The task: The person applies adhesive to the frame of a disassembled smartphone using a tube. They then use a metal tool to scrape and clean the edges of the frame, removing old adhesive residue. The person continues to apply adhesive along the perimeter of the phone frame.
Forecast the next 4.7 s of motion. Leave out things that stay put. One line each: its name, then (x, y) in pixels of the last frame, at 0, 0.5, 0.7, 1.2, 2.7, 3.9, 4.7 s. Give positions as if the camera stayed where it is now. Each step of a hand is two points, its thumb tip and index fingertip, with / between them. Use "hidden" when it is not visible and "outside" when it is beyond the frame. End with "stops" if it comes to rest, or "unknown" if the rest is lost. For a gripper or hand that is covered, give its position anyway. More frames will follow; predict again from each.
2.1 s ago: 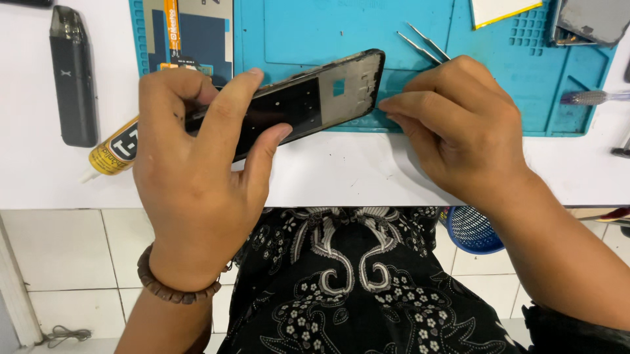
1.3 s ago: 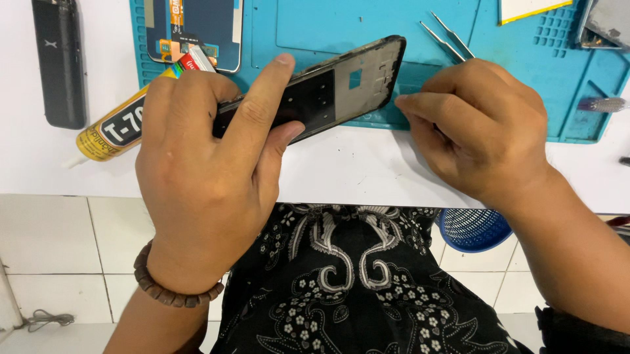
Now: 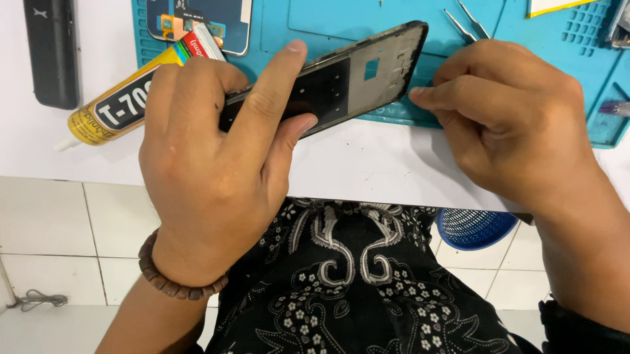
black and grey phone frame: (325, 87) (325, 92) (326, 94) (314, 90) (335, 101) (319, 105) (346, 119)
left hand: (303, 103)/(290, 49) (304, 114)/(291, 61) (307, 117)/(293, 64) (304, 107)/(274, 55) (321, 132)/(304, 81) (301, 134)/(248, 77) (319, 152)/(259, 102)
right hand: (441, 89)/(419, 105) (438, 93)/(418, 106) (440, 96)/(413, 108) (442, 88)/(431, 93) (425, 86)/(421, 97) (462, 78)/(456, 81) (475, 108)/(472, 136)

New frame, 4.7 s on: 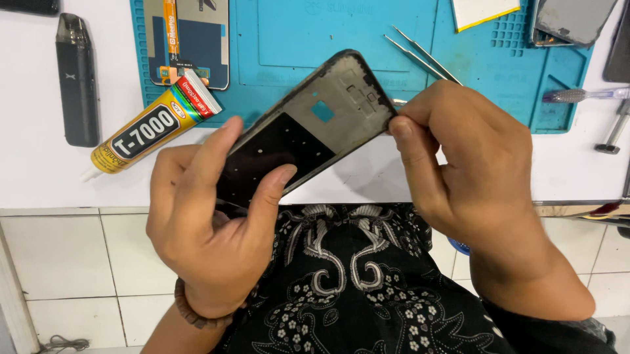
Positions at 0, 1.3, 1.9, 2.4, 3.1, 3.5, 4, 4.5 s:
black and grey phone frame: (303, 136) (322, 210) (325, 217) (330, 209) (337, 211) (340, 207) (331, 208) (321, 207)
small metal scalpel blade: (400, 101) (400, 101) (396, 109) (392, 157) (391, 144) (386, 139) (382, 137) (378, 136)
left hand: (285, 164)/(230, 128) (274, 188)/(336, 132) (272, 187)/(350, 143) (286, 198)/(347, 147) (303, 211)/(346, 156) (305, 201)/(352, 159) (296, 175)/(354, 162) (282, 155)/(356, 157)
right hand: (405, 118)/(408, 140) (424, 115)/(421, 94) (417, 114)/(421, 112) (407, 158)/(417, 153) (402, 148)/(416, 143) (399, 143)/(411, 137) (395, 140)/(405, 134) (392, 134)/(401, 137)

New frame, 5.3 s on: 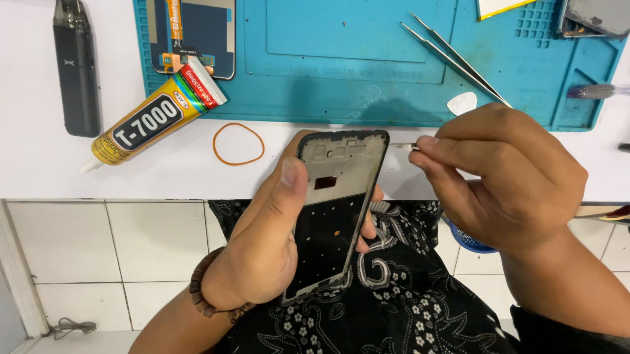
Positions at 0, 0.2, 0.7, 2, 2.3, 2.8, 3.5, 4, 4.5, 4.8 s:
black and grey phone frame: (335, 211) (338, 211) (353, 190) (338, 199) (314, 144) (301, 101) (309, 92) (311, 93) (308, 98) (304, 103)
small metal scalpel blade: (404, 146) (401, 145) (397, 134) (398, 129) (372, 113) (335, 91) (325, 90) (325, 93) (332, 101) (357, 94)
left hand: (296, 166)/(372, 166) (304, 175)/(364, 157) (332, 195)/(361, 156) (305, 160)/(356, 139) (313, 140)/(307, 138) (282, 125)/(267, 130) (290, 135)/(287, 121) (292, 138)/(291, 125) (298, 136)/(288, 125) (292, 134)/(282, 129)
right hand: (417, 153)/(431, 147) (413, 150)/(433, 149) (409, 142)/(422, 145) (430, 124)/(429, 121) (392, 88)/(399, 95) (353, 83)/(354, 83) (355, 82)/(344, 85) (350, 81)/(344, 95) (343, 93)/(347, 102) (379, 82)/(372, 90)

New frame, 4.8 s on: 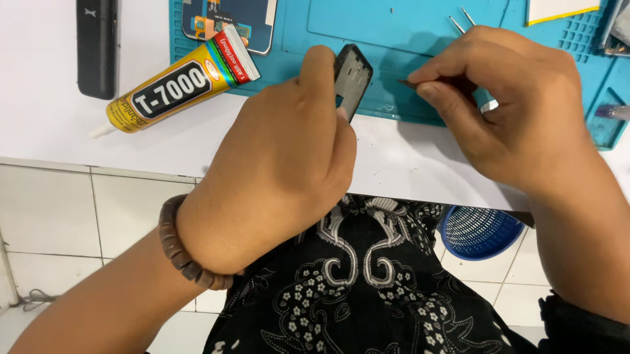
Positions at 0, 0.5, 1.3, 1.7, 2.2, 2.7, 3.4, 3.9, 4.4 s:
black and grey phone frame: (350, 87) (357, 213) (370, 225) (384, 218) (312, 191) (305, 194) (280, 166) (307, 169) (342, 173)
small metal scalpel blade: (408, 84) (454, 63) (478, 82) (478, 82) (445, 78) (437, 82) hidden hidden hidden
left hand: (332, 118)/(323, 112) (362, 191)/(384, 131) (381, 200)/(404, 155) (398, 199)/(401, 180) (308, 161)/(324, 119) (299, 161)/(312, 115) (269, 151)/(261, 113) unknown
right hand: (428, 74)/(419, 81) (483, 73)/(464, 65) (535, 70)/(509, 52) (486, 154)/(458, 149) (464, 87)/(472, 75) (463, 85)/(467, 92) (514, 86)/(520, 99) outside outside

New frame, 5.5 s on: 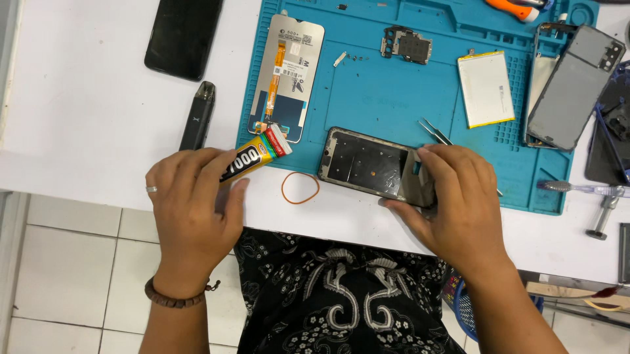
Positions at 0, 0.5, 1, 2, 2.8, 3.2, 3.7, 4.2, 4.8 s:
black and grey phone frame: (376, 168) (371, 166) (396, 203) (393, 223) (385, 164) stops
yellow T-7000 glue tube: (246, 157) (253, 155) (214, 181) (214, 181) (243, 165) (419, 246) (436, 246) (494, 205) (493, 203)
white glue tube cap: (198, 187) (198, 187) (198, 187) (198, 187) (295, 237) (348, 263) (349, 249) (144, 109) (159, 103)
left hand: (238, 176)/(235, 158) (244, 173)/(241, 156) (317, 204)/(313, 161) (355, 192)/(353, 192) (226, 200)/(212, 175) (338, 258)/(347, 249) (355, 275)/(358, 218) (160, 102)/(153, 104) (178, 124)/(164, 101)
right hand: (384, 205)/(422, 156) (364, 199)/(386, 140) (449, 219)/(372, 203) (438, 241)/(376, 247) (380, 216)/(397, 162) (407, 263)/(386, 236) (412, 260)/(393, 234) (482, 214)/(472, 182) (483, 212)/(464, 182)

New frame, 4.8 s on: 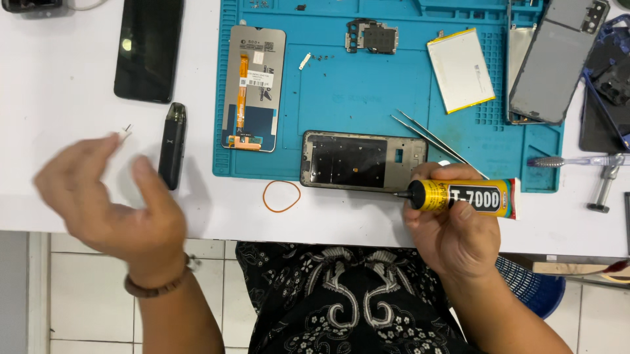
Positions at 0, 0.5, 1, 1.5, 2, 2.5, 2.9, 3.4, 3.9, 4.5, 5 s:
black and grey phone frame: (363, 161) (360, 164) (334, 235) (362, 275) (370, 278) (373, 287) (374, 285) (372, 282) (371, 282) (368, 277) (357, 267)
yellow T-7000 glue tube: (463, 197) (512, 213) (579, 240) (521, 235) (510, 233) (523, 243) (520, 251) (513, 249) (512, 248) (509, 246) (489, 237)
left hand: (129, 157)/(114, 137) (329, 193)/(326, 122) (291, 197)/(338, 128) (325, 225)/(378, 178) (333, 229)/(386, 182) (337, 243)/(397, 196) (337, 246)/(394, 198) (335, 242)/(388, 192) (332, 240)/(388, 191) (331, 235)/(382, 187) (317, 227)/(364, 179)
right hand: (457, 206)/(438, 175) (510, 224)/(491, 185) (549, 237)/(565, 201) (465, 240)/(470, 199) (454, 239)/(457, 201) (493, 251)/(487, 212) (473, 258)/(474, 217) (468, 251)/(466, 215) (469, 249)/(467, 210) (464, 238)/(465, 207) (441, 229)/(442, 198)

